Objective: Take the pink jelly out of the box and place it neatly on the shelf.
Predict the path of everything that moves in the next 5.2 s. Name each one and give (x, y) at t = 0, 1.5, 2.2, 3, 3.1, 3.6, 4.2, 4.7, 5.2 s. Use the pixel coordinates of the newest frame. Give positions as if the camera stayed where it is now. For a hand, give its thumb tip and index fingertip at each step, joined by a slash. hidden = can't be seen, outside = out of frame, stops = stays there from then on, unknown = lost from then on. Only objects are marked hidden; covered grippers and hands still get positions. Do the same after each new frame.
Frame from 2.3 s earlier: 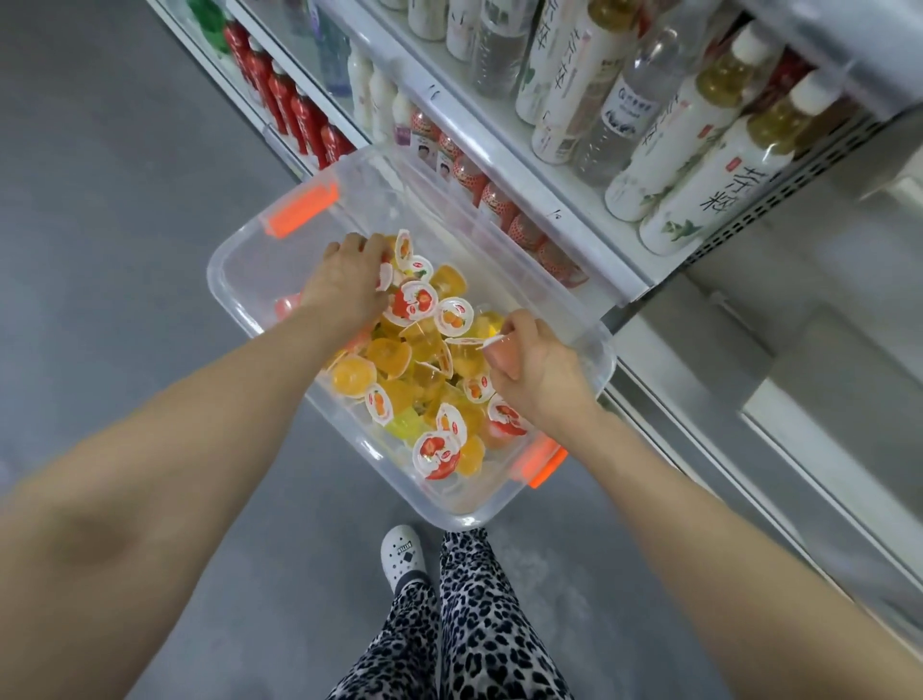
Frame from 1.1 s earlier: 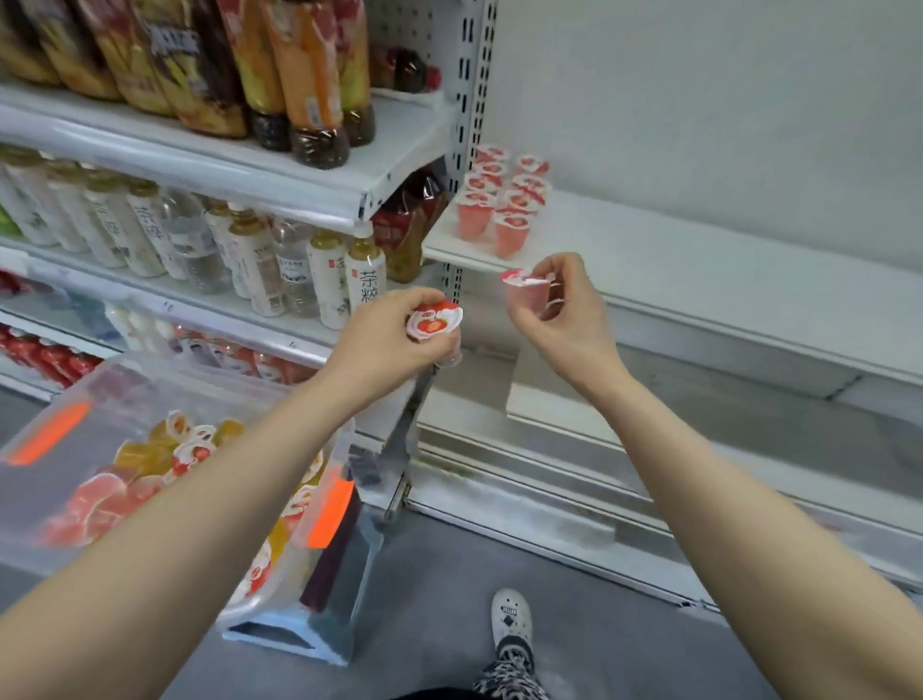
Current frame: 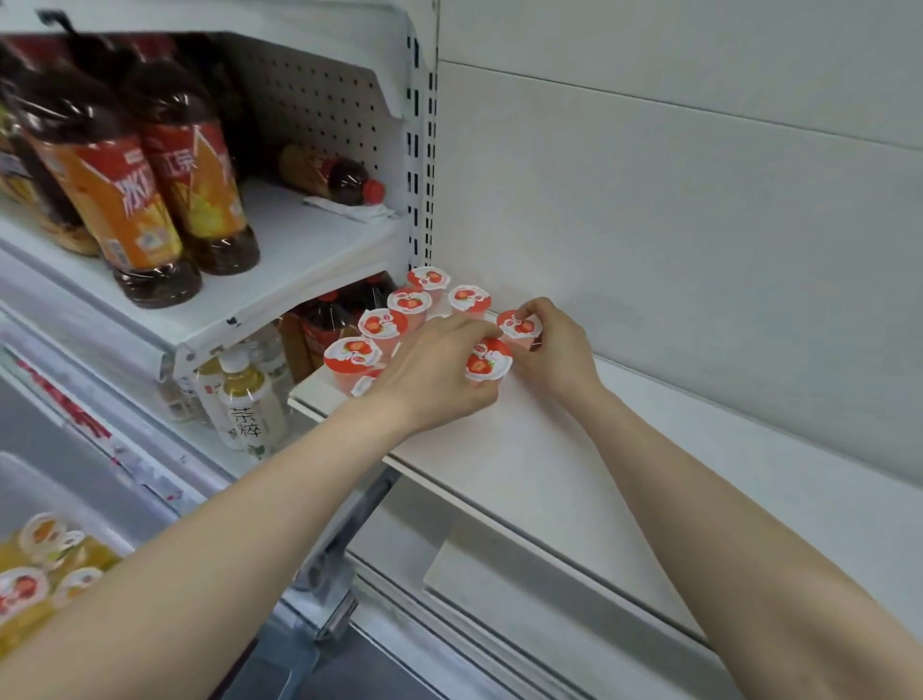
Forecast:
pink jelly cup: (487, 365) (497, 341) stops
pink jelly cup: hidden hidden hidden outside outside outside (2, 604) outside (216, 578)
pink jelly cup: hidden hidden hidden hidden hidden hidden hidden outside (96, 585)
left hand: (493, 379)/(496, 333) (474, 340)/(479, 296) outside outside outside outside outside outside (95, 627)/(122, 538)
right hand: (503, 342)/(517, 324) (555, 360)/(541, 304) (111, 650)/(114, 571) outside outside outside outside outside/(9, 581) (199, 586)/(228, 550)

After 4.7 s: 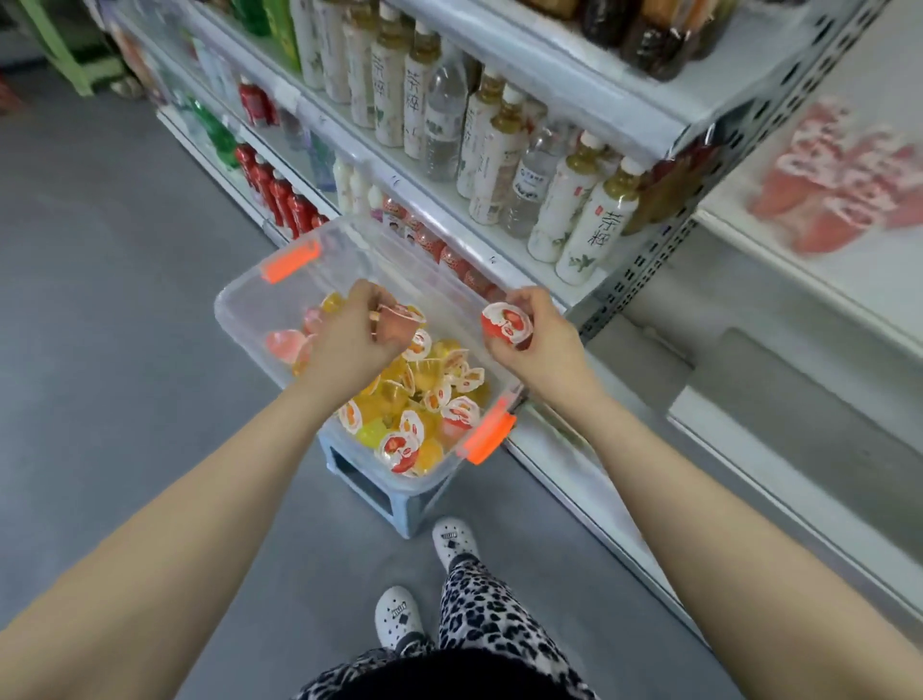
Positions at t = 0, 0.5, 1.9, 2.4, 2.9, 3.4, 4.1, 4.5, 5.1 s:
pink jelly cup: (506, 325) (812, 324) outside outside outside stops
pink jelly cup: (399, 323) (637, 316) (922, 252) (911, 247) stops
pink jelly cup: hidden hidden hidden hidden hidden hidden (324, 343) (326, 341) (403, 322)
left hand: (415, 330)/(392, 305) (658, 343)/(642, 287) outside/(913, 216) outside/(904, 205) (911, 237)/(906, 177) (495, 296)/(496, 254) (288, 353)/(282, 335) (285, 344)/(282, 330) (317, 317)/(316, 301)
right hand: (484, 337)/(505, 306) (778, 329)/(803, 308) outside outside outside (659, 324)/(673, 278) (360, 352)/(350, 325) (320, 347)/(316, 320) (398, 335)/(395, 319)

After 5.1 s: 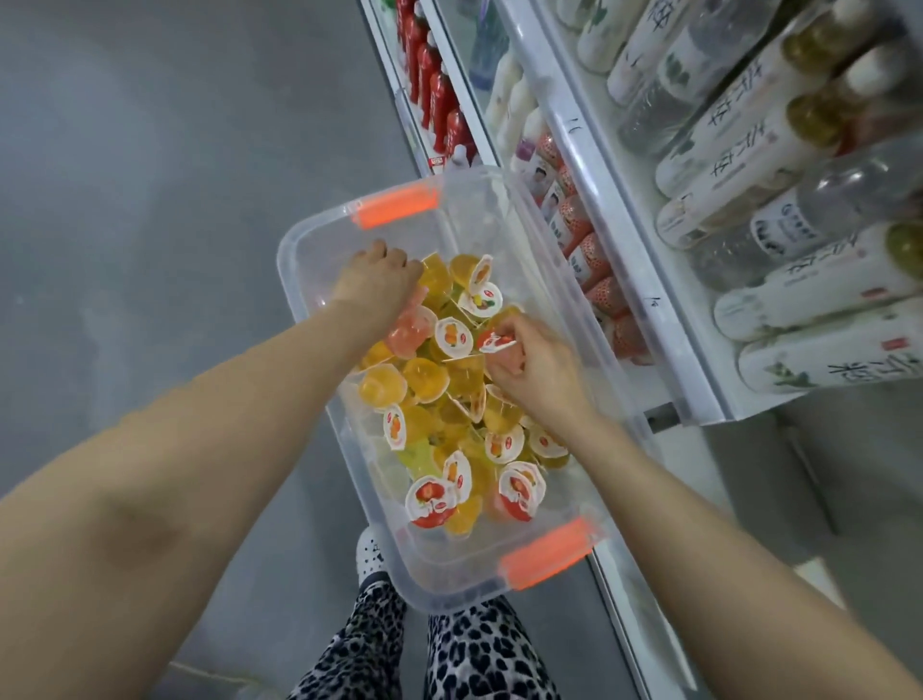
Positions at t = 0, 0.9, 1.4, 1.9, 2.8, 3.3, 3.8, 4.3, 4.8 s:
pink jelly cup: (502, 348) (728, 591) outside outside outside outside outside stops
pink jelly cup: (414, 296) (549, 444) outside outside outside outside outside stops
left hand: (402, 288)/(409, 263) (570, 501)/(564, 407) outside outside outside outside outside outside (495, 432)/(511, 386)
right hand: (489, 359)/(494, 336) (680, 592)/(735, 565) outside outside outside outside outside outside (692, 575)/(714, 529)

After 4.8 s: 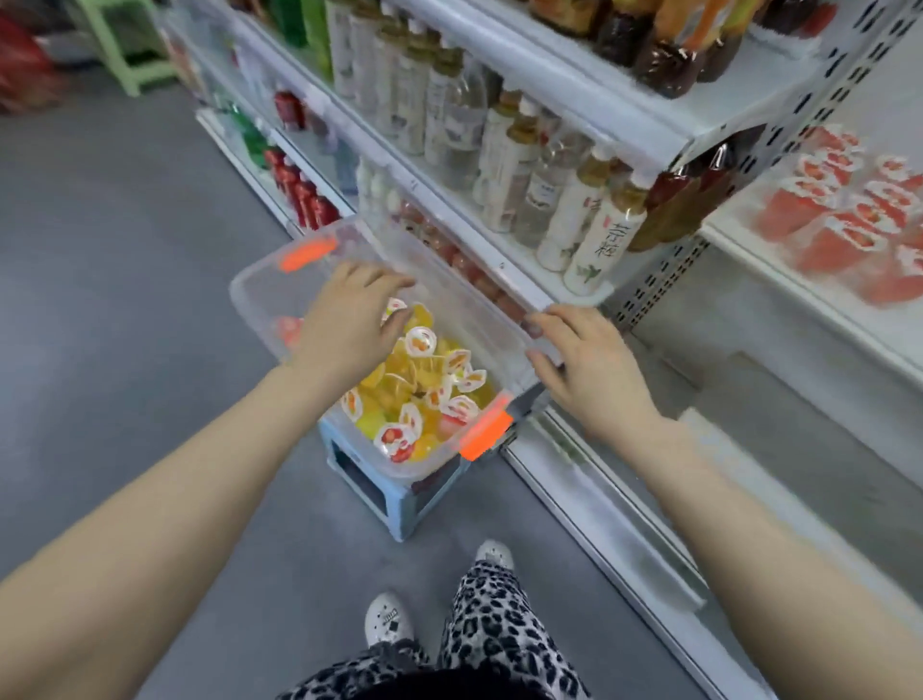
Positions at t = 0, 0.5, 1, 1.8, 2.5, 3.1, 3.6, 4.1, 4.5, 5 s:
pink jelly cup: hidden (329, 324) (338, 332) (390, 313) (459, 303) (792, 363) outside outside stops
pink jelly cup: hidden (293, 322) (293, 322) (336, 313) (384, 304) (602, 335) (859, 336) outside outside outside
left hand: (402, 313)/(402, 286) (293, 345)/(291, 329) (285, 328)/(282, 324) (300, 319)/(302, 309) (401, 315)/(374, 290) (618, 378)/(618, 314) (889, 382)/(886, 303) outside outside outside
right hand: (539, 349)/(539, 320) (377, 341)/(360, 318) (351, 337)/(334, 323) (386, 326)/(388, 307) (451, 319)/(465, 293) (741, 371)/(784, 353) outside outside outside outside

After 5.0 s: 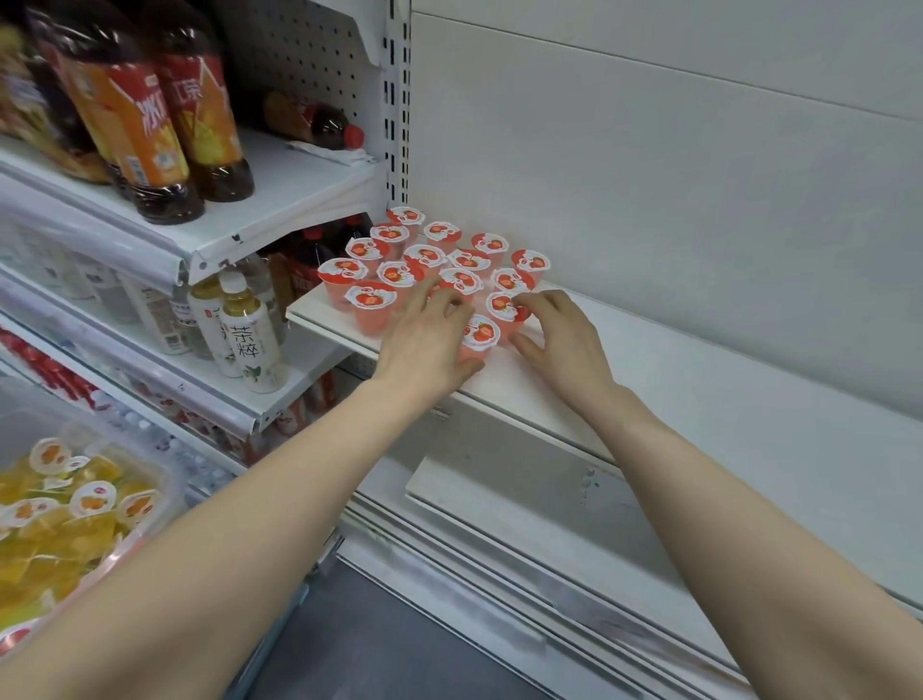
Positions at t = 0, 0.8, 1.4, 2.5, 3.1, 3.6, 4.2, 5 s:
pink jelly cup: outside outside outside outside (90, 481) (100, 486) (99, 456) (530, 353)
pink jelly cup: (117, 577) (117, 577) (117, 577) (117, 577) (117, 577) (78, 562) outside (394, 366)
left hand: (479, 362)/(461, 312) (238, 376)/(231, 317) outside outside (75, 594)/(88, 559) (68, 592)/(67, 543) outside (407, 398)/(400, 346)
right hand: (515, 333)/(516, 306) (379, 373)/(382, 324) (8, 540)/(6, 502) outside (83, 505)/(79, 460) (83, 511)/(88, 459) (64, 481)/(92, 428) (503, 360)/(531, 336)

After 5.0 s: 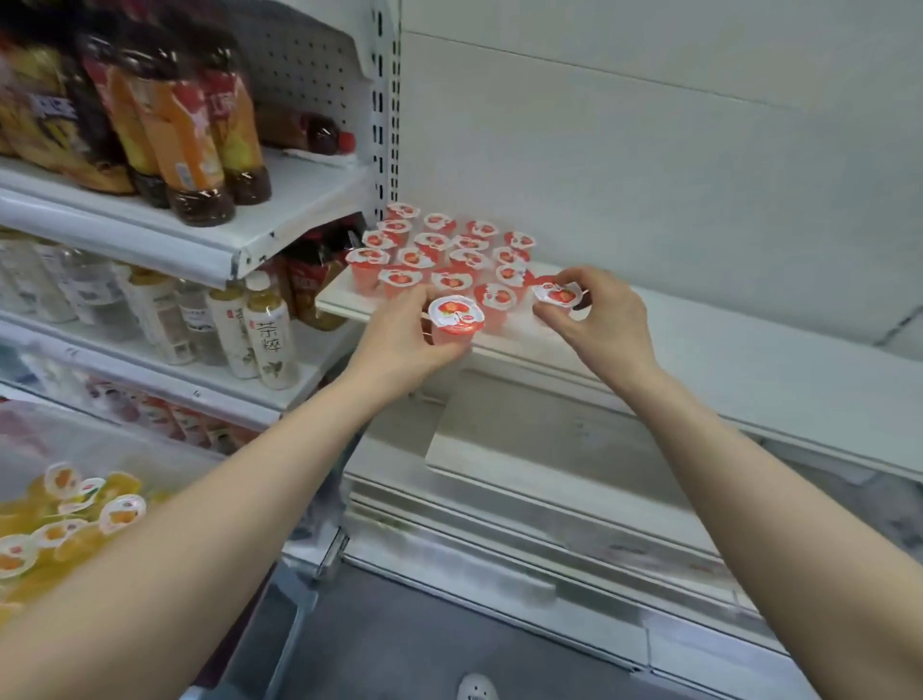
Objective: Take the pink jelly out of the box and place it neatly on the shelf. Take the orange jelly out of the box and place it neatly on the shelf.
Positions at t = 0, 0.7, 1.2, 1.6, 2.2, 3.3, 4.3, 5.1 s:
pink jelly cup: (557, 299) (577, 264) (568, 251) stops
pink jelly cup: (454, 319) (559, 276) (555, 260) (551, 266) (548, 273) stops
pink jelly cup: (86, 657) (86, 657) (86, 657) (86, 657) (86, 657) (86, 657) (107, 492) (141, 486)
orange jelly cup: hidden hidden hidden hidden hidden hidden (47, 588) (117, 551)
left hand: (472, 341)/(456, 303) (575, 291)/(553, 268) (563, 269)/(546, 249) (564, 275)/(544, 255) (553, 263)/(539, 232) outside outside (126, 574)/(111, 539)
right hand: (538, 306)/(554, 287) (563, 271)/(570, 263) (558, 261)/(562, 251) (560, 262)/(561, 250) (578, 269)/(574, 239) (167, 539)/(152, 502) (96, 515)/(85, 485) (133, 506)/(132, 467)

